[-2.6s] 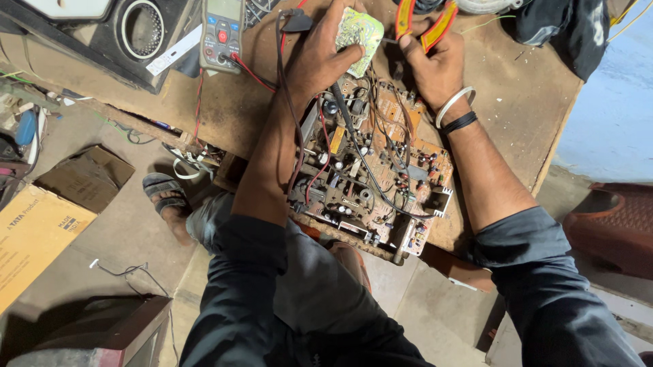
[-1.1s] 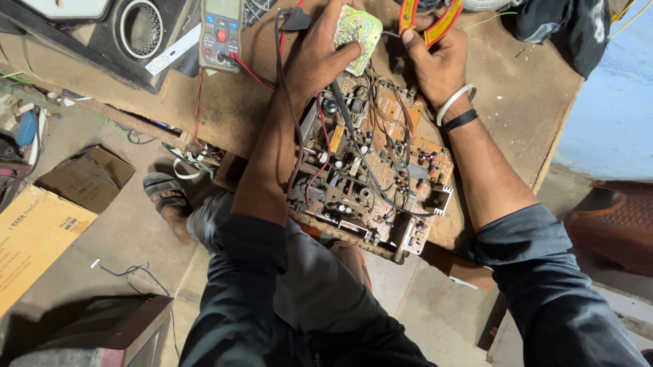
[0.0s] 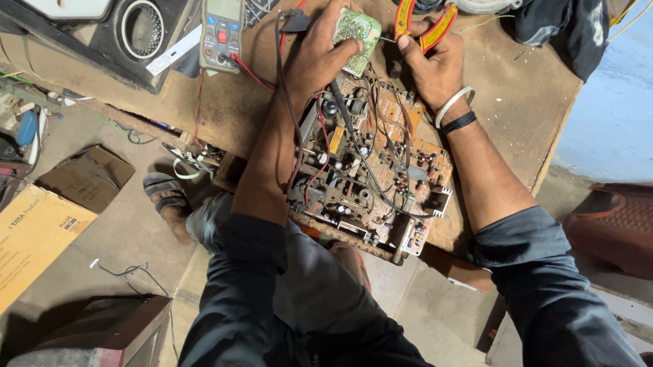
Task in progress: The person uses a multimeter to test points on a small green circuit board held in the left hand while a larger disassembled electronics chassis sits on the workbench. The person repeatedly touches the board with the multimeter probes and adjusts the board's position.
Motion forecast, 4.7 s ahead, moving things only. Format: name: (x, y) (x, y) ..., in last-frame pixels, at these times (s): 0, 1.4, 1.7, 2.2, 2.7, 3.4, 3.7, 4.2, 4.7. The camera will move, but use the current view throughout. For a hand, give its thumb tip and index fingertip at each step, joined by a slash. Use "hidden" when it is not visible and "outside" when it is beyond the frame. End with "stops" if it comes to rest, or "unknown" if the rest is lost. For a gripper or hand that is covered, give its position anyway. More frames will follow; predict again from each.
red and yellow handled pliers: (412, 39) (410, 40) (408, 45) (410, 40) (410, 38) (407, 44) (413, 41) (408, 45) (402, 49)
left hand: (358, 44)/(357, 11) (358, 44)/(357, 11) (358, 42)/(357, 9) (366, 39)/outside (365, 39)/outside (364, 37)/outside (364, 37)/outside (365, 37)/outside (367, 40)/(353, 6)
right hand: (402, 38)/(399, 28) (402, 41)/(397, 34) (398, 45)/(395, 35) (398, 42)/(394, 30) (400, 39)/(397, 29) (400, 42)/(395, 31) (401, 43)/(396, 32) (401, 44)/(397, 35) (394, 49)/(391, 35)

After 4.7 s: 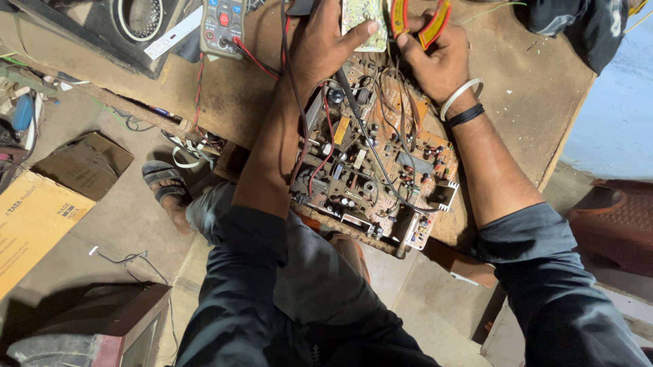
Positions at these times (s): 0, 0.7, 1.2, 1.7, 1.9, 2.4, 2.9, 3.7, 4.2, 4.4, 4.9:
small green circuit board: (364, 21) (366, 23) (465, 223) (477, 247) (476, 248) (441, 191) (336, 63) (361, 23) (364, 23) stops
red and yellow handled pliers: (411, 37) (415, 36) (503, 246) (515, 266) (512, 268) (478, 205) (385, 71) (410, 29) (419, 27) stops
left hand: (374, 26)/outside (374, 27)/outside (468, 226)/(465, 204) (481, 251)/(477, 230) (480, 252)/(476, 232) (441, 193)/(437, 168) (340, 65)/(335, 37) (361, 23)/outside (359, 20)/(351, 3) stops
right hand: (402, 37)/(400, 22) (408, 38)/(404, 24) (492, 243)/(500, 244) (504, 268)/(510, 270) (503, 269)/(507, 266) (468, 207)/(474, 205) (376, 77)/(376, 64) (402, 38)/(407, 21) (409, 32)/(409, 17) stops

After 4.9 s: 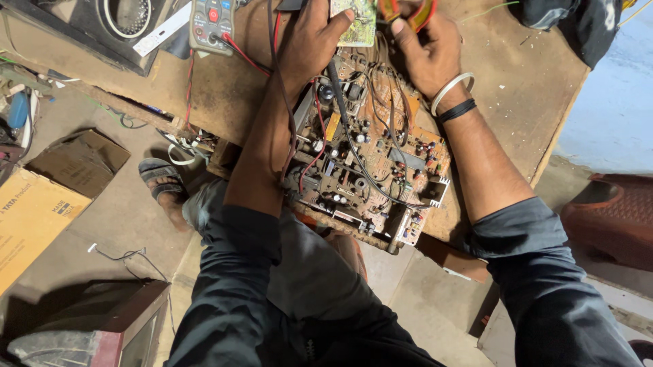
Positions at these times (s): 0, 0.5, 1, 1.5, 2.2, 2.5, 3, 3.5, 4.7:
small green circuit board: (353, 18) (352, 16) (363, 14) (356, 21) (370, 19) (359, 25) (373, 12) (357, 27) (357, 26)
red and yellow handled pliers: (403, 19) (399, 23) (402, 24) (410, 14) (422, 4) (408, 12) outside (401, 26) (407, 15)
left hand: (350, 14)/outside (350, 12)/outside (353, 16)/outside outside (351, 11)/(359, 0) outside/(340, 6) (343, 13)/outside (357, 20)/outside (362, 31)/outside
right hand: (397, 25)/(397, 9) (395, 28)/(395, 13) (398, 28)/(395, 15) (405, 19)/(405, 5) (414, 5)/(418, 6) (400, 17)/(399, 7) (417, 3)/(413, 11) (393, 30)/(390, 27) (391, 18)/(396, 10)

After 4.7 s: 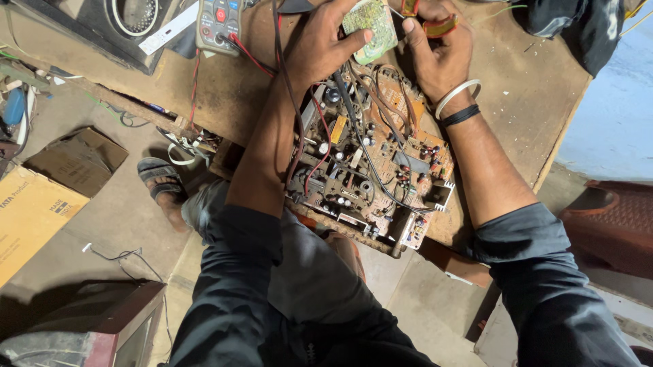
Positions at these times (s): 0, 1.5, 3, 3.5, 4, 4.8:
red and yellow handled pliers: (420, 21) (415, 24) (414, 26) (411, 26) (410, 25) (466, 8)
right hand: (404, 23)/(410, 16) (408, 25)/(407, 14) (402, 25)/(401, 13) (401, 27)/(401, 11) (403, 24)/(405, 12) outside/(450, 8)

